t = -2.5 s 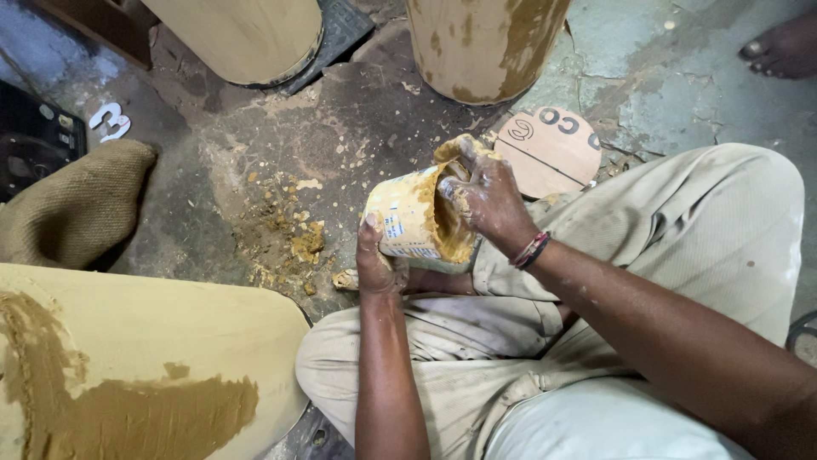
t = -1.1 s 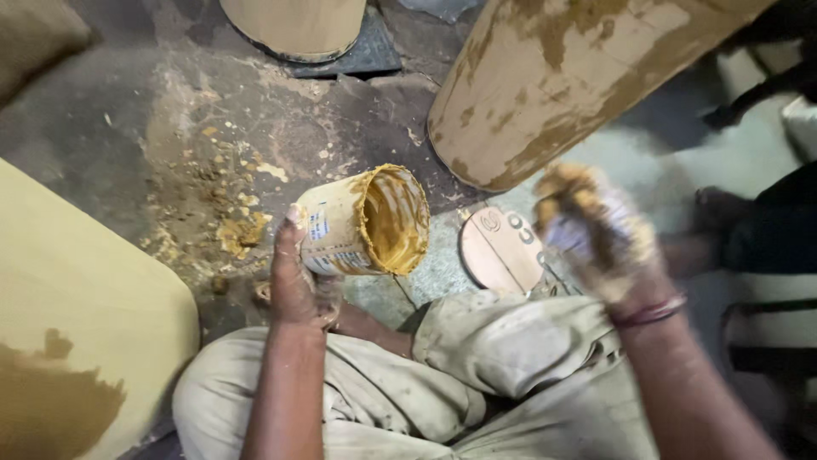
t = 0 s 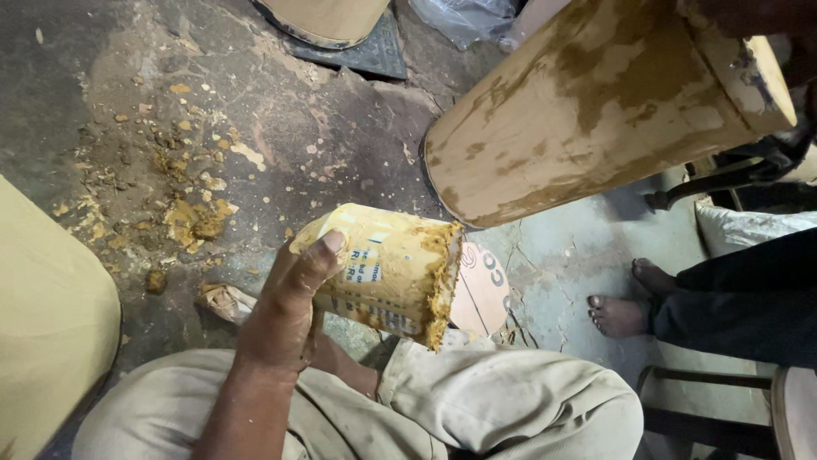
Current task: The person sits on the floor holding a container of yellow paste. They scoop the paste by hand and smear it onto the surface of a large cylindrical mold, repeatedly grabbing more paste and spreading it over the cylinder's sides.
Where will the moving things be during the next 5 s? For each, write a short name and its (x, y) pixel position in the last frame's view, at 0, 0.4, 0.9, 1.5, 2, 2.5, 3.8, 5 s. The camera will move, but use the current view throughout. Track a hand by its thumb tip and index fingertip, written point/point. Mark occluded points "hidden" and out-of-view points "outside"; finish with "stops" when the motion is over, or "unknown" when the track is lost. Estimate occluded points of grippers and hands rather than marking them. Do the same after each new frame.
plastic tub of yellow paste: (380, 273) (387, 281) (399, 294) (413, 297) (416, 294) (426, 291) (437, 301) (411, 243)
left hand: (331, 244)/(356, 221) (339, 249)/(375, 228) (355, 263)/(385, 239) (367, 262)/(403, 252) (377, 260)/(405, 248) (389, 254)/(410, 240) (400, 262)/(411, 245) (347, 221)/(372, 202)
right hand: (673, 56)/(675, 33) (673, 53)/(670, 37) (689, 75)/(681, 64) (703, 66)/(686, 49) (677, 57)/(663, 29) (689, 73)/(673, 21) (687, 86)/(683, 20) (614, 320)/(606, 279)

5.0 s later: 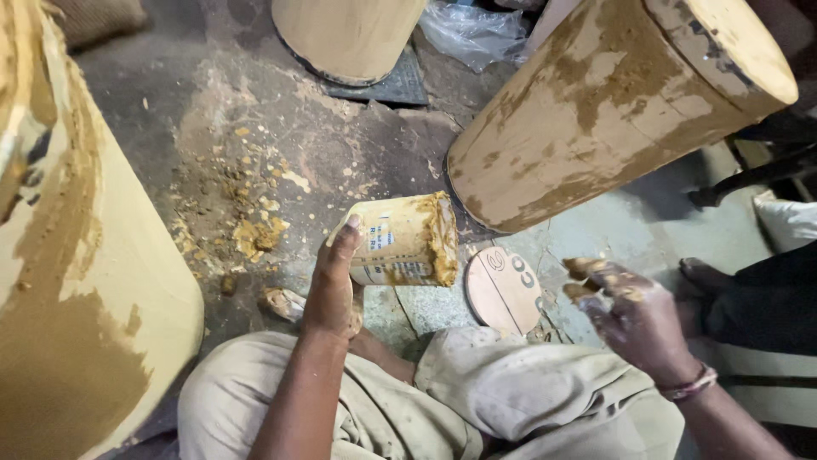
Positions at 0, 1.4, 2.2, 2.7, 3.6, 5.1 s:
plastic tub of yellow paste: (400, 240) (413, 254) (443, 271) (441, 273) (447, 269) (434, 262)
left hand: (348, 224)/(372, 213) (371, 232)/(389, 219) (397, 252)/(419, 231) (400, 259)/(417, 230) (401, 248)/(406, 233) (375, 240)/(407, 225)
right hand: (579, 298)/(570, 264) (609, 151)/(619, 110) (540, 348)/(506, 343) (525, 342)/(508, 318) (536, 338)/(535, 323) (525, 264)/(509, 251)

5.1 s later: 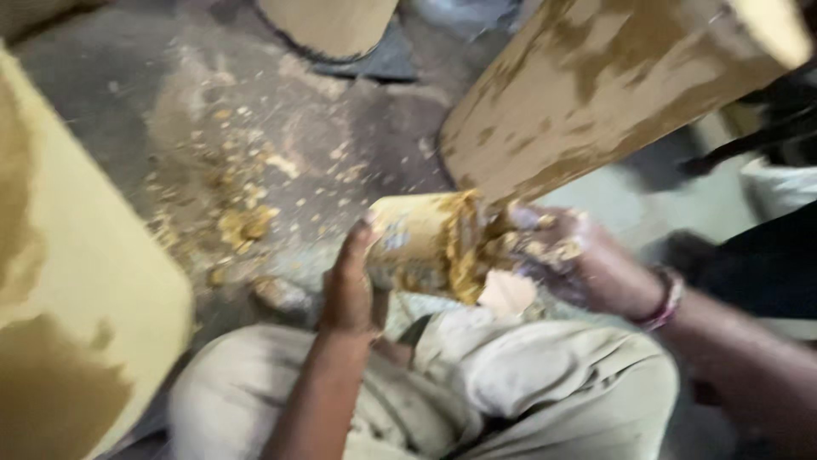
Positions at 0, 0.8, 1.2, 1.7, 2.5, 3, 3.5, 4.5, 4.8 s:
left hand: (359, 225)/(392, 208) (349, 213)/(372, 202) (357, 212)/(391, 202) (350, 210)/(379, 197) (359, 208)/(380, 201) (362, 212)/(382, 204) (361, 210)/(390, 200) (370, 214)/(396, 211) (372, 213)/(398, 218)
right hand: (519, 243)/(502, 230) outside outside (664, 43)/outside (684, 63)/(685, 47) (665, 52)/outside (634, 135)/(621, 85) (687, 103)/(678, 90) (737, 87)/(700, 90)

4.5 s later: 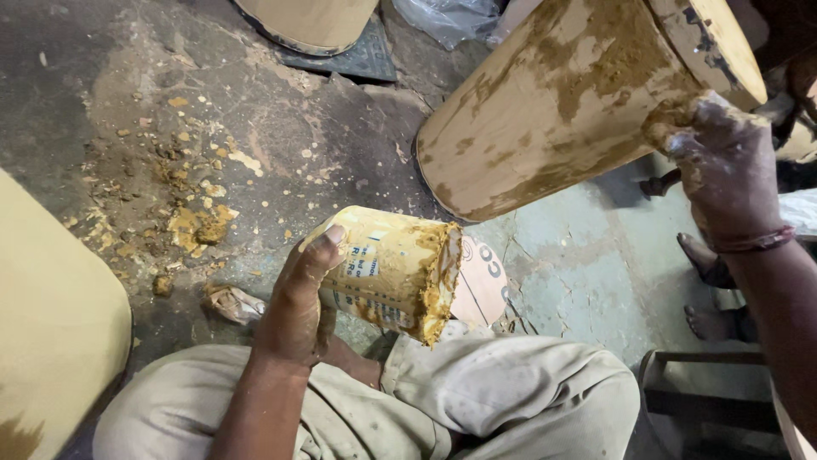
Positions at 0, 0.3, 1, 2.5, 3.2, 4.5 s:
plastic tub of yellow paste: (389, 271) (389, 273) (391, 273) (390, 281) (392, 284) (384, 291)
left hand: (330, 234)/(361, 228) (332, 234)/(363, 236) (335, 235)/(368, 227) (329, 249)/(358, 227) (332, 246)/(362, 233) (332, 253)/(359, 240)
right hand: (659, 137)/(651, 124) (707, 126)/(672, 125) (662, 132)/(661, 107) (643, 101)/(642, 77) (735, 136)/(737, 84) (777, 78)/(768, 52)

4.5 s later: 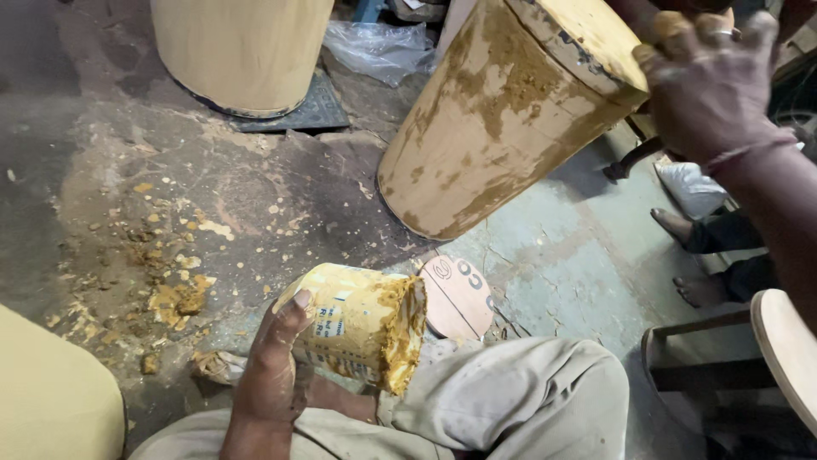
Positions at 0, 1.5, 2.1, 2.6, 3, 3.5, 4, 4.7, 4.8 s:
plastic tub of yellow paste: (357, 326) (361, 324) (370, 323) (373, 322) (375, 322) (383, 319) (380, 318) (389, 316) (388, 316)
left hand: (299, 301)/(329, 282) (303, 295)/(340, 277) (313, 300)/(344, 280) (315, 297)/(342, 277) (318, 292)/(340, 273) (325, 289)/(350, 272) (326, 289)/(359, 273) (331, 289)/(342, 271) (328, 289)/(353, 268)
right hand: (663, 69)/(650, 49) (574, 138)/(591, 88) (652, 63)/(627, 49) (602, 37)/(593, 31) (610, 31)/(610, 20) (610, 96)/(593, 78) (592, 109)/(579, 82) (581, 101)/(573, 75) (588, 102)/(575, 77)

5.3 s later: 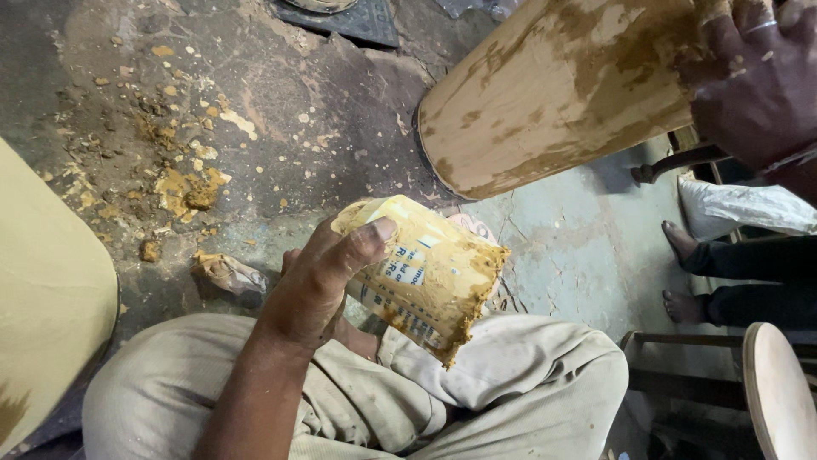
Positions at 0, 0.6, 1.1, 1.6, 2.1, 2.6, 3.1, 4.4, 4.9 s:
plastic tub of yellow paste: (425, 276) (426, 277) (426, 277) (422, 277) (422, 278) (424, 275) (424, 277) (384, 255) (378, 271)
left hand: (380, 228)/(390, 206) (379, 231)/(382, 211) (380, 229)/(387, 216) (385, 225)/(388, 210) (388, 225)/(390, 213) (392, 218)/(401, 206) (388, 220)/(396, 203) (322, 226)/(346, 205) (335, 248)/(349, 208)
right hand: (694, 87)/(693, 65) (692, 104)/(697, 73) (689, 104)/(690, 92) (672, 106)/(687, 72) (661, 114)/(671, 75) (635, 97)/(631, 56) (623, 113)/(608, 79) (447, 310)/(456, 285) (416, 334)/(419, 317)

